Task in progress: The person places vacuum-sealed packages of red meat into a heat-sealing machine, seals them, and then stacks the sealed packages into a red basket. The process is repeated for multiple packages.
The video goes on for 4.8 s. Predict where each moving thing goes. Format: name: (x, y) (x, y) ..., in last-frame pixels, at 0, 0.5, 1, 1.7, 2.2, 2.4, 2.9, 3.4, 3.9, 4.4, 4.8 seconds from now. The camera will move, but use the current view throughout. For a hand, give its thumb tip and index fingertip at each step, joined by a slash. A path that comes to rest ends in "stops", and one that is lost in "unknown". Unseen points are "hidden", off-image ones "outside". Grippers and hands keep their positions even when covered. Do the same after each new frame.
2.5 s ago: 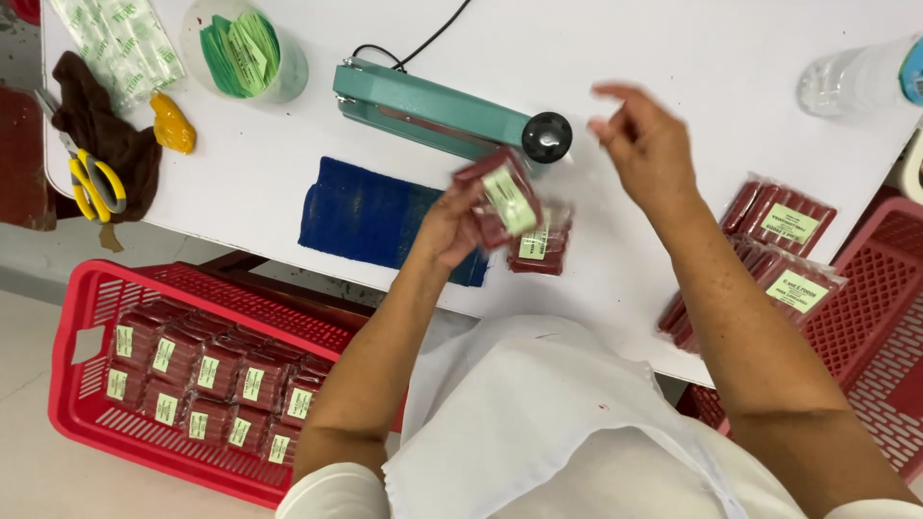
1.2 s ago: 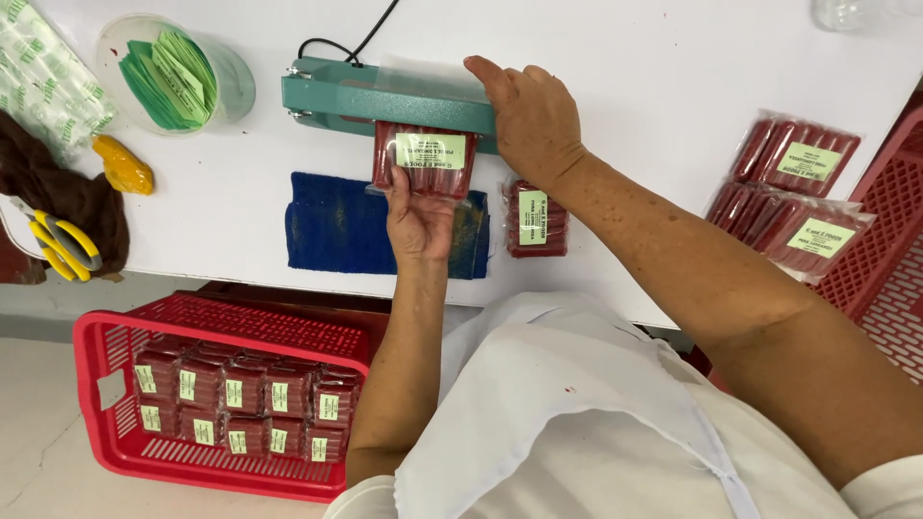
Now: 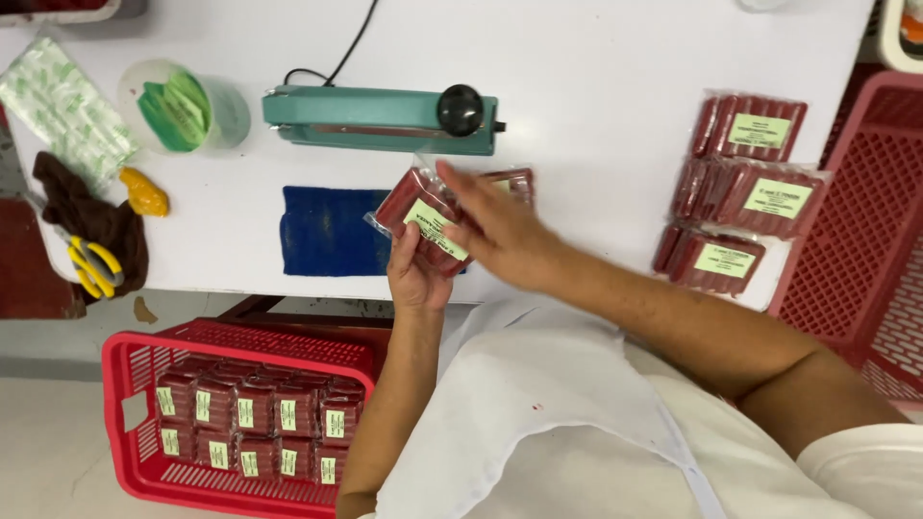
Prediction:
labelled red sausage package: (425, 223) (505, 211) stops
labelled red sausage package: (753, 128) (753, 128) (754, 124) (473, 240) (401, 163) (393, 162) (384, 161) (384, 160) (386, 160) (412, 231) (498, 219)
left hand: (409, 216)/(406, 196) (513, 196)/(495, 182) (543, 173)/(516, 138) (453, 221)/(464, 194) (376, 176)/(374, 173) (368, 175)/(367, 167) (357, 167)/(359, 164) (358, 167)/(361, 164) (357, 172)/(369, 158) (384, 227)/(391, 204) (500, 202)/(485, 189)
right hand: (446, 234)/(435, 172) (790, 116)/(752, 58) (759, 141)/(760, 113) (510, 197)/(508, 190) (383, 79)/(381, 19) (432, 81)/(386, 29) (461, 97)/(403, 42) (459, 93)/(402, 37) (456, 95)/(401, 40) (424, 226)/(405, 165) (597, 215)/(582, 190)

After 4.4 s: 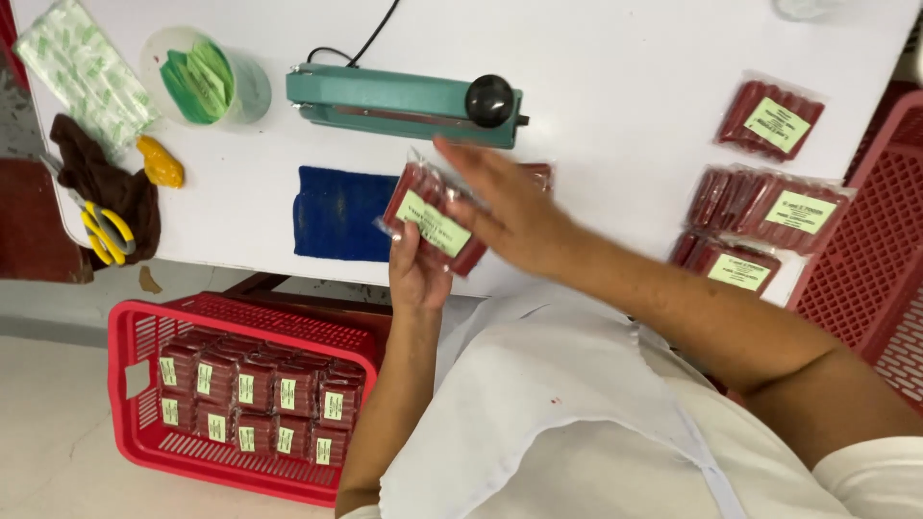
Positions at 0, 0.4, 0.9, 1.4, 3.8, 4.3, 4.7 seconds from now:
teal heat sealer arm with black knob: (401, 94) (401, 94) (401, 94) (401, 94) (411, 101) (429, 104) (433, 99)
labelled red sausage package: (434, 219) (520, 213) (527, 207) stops
labelled red sausage package: (772, 120) (772, 120) (765, 129) (546, 236) (429, 139) (424, 141) (421, 140)
left hand: (407, 213)/(414, 190) (524, 196)/(509, 182) (508, 179)/(463, 159) (538, 173)/(580, 195) (401, 156)/(406, 148) (392, 159)/(398, 148) (392, 159)/(397, 148)
right hand: (451, 214)/(436, 150) (622, 216)/(608, 190) (761, 142)/(792, 116) (582, 211)/(567, 147) (489, 110)/(450, 85) (496, 109)/(444, 83) (497, 109)/(441, 82)

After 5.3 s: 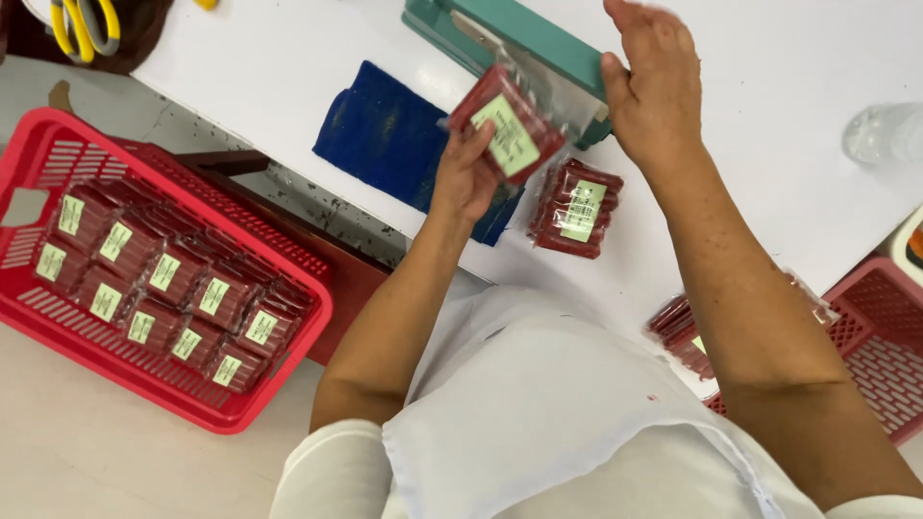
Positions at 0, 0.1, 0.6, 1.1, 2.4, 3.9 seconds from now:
labelled red sausage package: (506, 127) (512, 156) (563, 228) (580, 212) (67, 211) (87, 162)
left hand: (494, 128)/(492, 101) (498, 155)/(499, 119) (561, 210)/(553, 183) (598, 203)/(557, 173) (40, 212)/(57, 190) (148, 174)/(100, 137)
right hand: (615, 59)/(611, 8) (603, 96)/(610, 37) (578, 298)/(602, 235) (632, 184)/(586, 176) (62, 226)/(39, 186) (279, 218)/(262, 210)

